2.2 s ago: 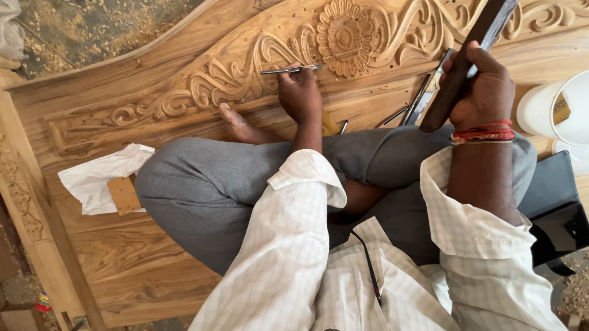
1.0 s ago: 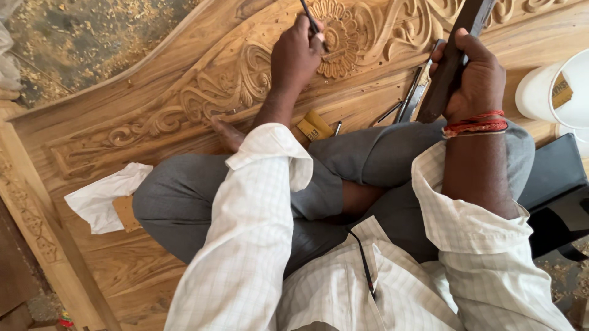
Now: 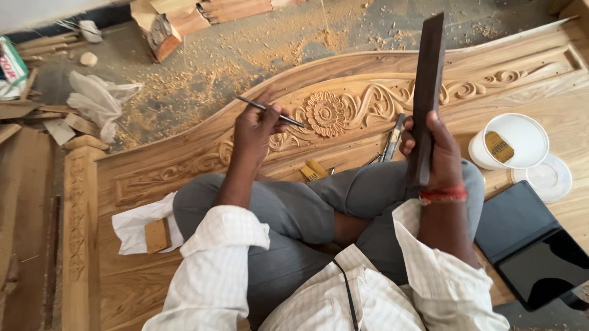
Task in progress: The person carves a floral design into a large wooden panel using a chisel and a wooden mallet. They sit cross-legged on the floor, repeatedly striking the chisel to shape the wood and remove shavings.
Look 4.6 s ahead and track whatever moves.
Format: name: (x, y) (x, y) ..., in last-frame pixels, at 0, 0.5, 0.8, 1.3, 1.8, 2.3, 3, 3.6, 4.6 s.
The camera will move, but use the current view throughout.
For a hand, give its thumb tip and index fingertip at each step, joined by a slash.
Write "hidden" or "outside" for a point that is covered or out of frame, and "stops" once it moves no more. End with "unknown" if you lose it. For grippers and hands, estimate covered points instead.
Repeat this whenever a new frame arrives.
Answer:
thin metal chisel: (271, 112) (311, 172) (331, 184) (341, 173) stops
dark wooden mallet bar: (427, 99) (492, 114) (402, 222) (391, 222) (384, 207) (385, 210) (389, 183) (383, 181) (376, 195)
left hand: (277, 106)/(273, 89) (311, 173)/(318, 164) (329, 202)/(342, 192) (343, 182)/(351, 171) (343, 177)/(351, 166) (343, 177)/(351, 167) (339, 176)/(352, 167) stops
right hand: (435, 111)/(418, 105) (439, 196)/(463, 159) (434, 233)/(437, 212) (408, 212)/(396, 205) (396, 201)/(390, 194) (398, 203)/(391, 196) (395, 179)/(392, 168) (393, 185)/(390, 169) (389, 190)/(383, 178)

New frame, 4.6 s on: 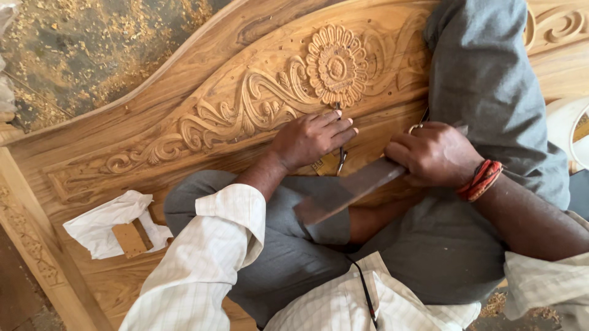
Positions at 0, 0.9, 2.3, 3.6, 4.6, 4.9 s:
thin metal chisel: (340, 131) (338, 128) hidden (333, 75) (345, 79) (350, 85)
dark wooden mallet bar: (382, 174) (383, 159) (385, 136) (463, 99) (424, 99) (397, 89)
left hand: (337, 135)/(353, 128) (334, 133)/(351, 129) (320, 89)/(326, 72) (341, 88)/(346, 70) (349, 89)/(348, 81) (350, 95)/(346, 85)
right hand: (401, 167)/(396, 152) (399, 166)/(400, 148) (403, 142)/(419, 128) (445, 134)/(475, 78) (408, 134)/(452, 83) (401, 134)/(433, 85)

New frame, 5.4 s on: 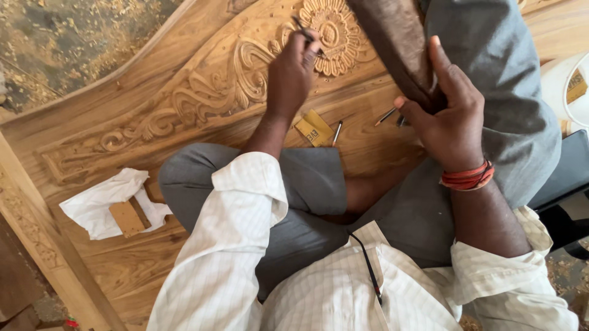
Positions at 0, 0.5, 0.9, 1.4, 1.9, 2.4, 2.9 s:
thin metal chisel: (309, 38) (326, 33) (332, 45) (327, 24) (338, 33) (334, 33) (338, 26)
dark wooden mallet bar: (403, 51) (448, 58) (449, 57) (447, 58) (444, 56) (421, 31) hidden
left hand: (315, 45)/(311, 37) (328, 49)/(330, 36) (337, 54)/(334, 43) (329, 29)/(321, 1) (339, 38)/(335, 20) (339, 34)/(333, 18) (341, 28)/(337, 8)
right hand: (398, 101)/(437, 41) (427, 83)/(468, 37) (427, 79)/(468, 33) (427, 81)/(469, 34) (421, 81)/(462, 35) (400, 53)/(425, 15) unknown

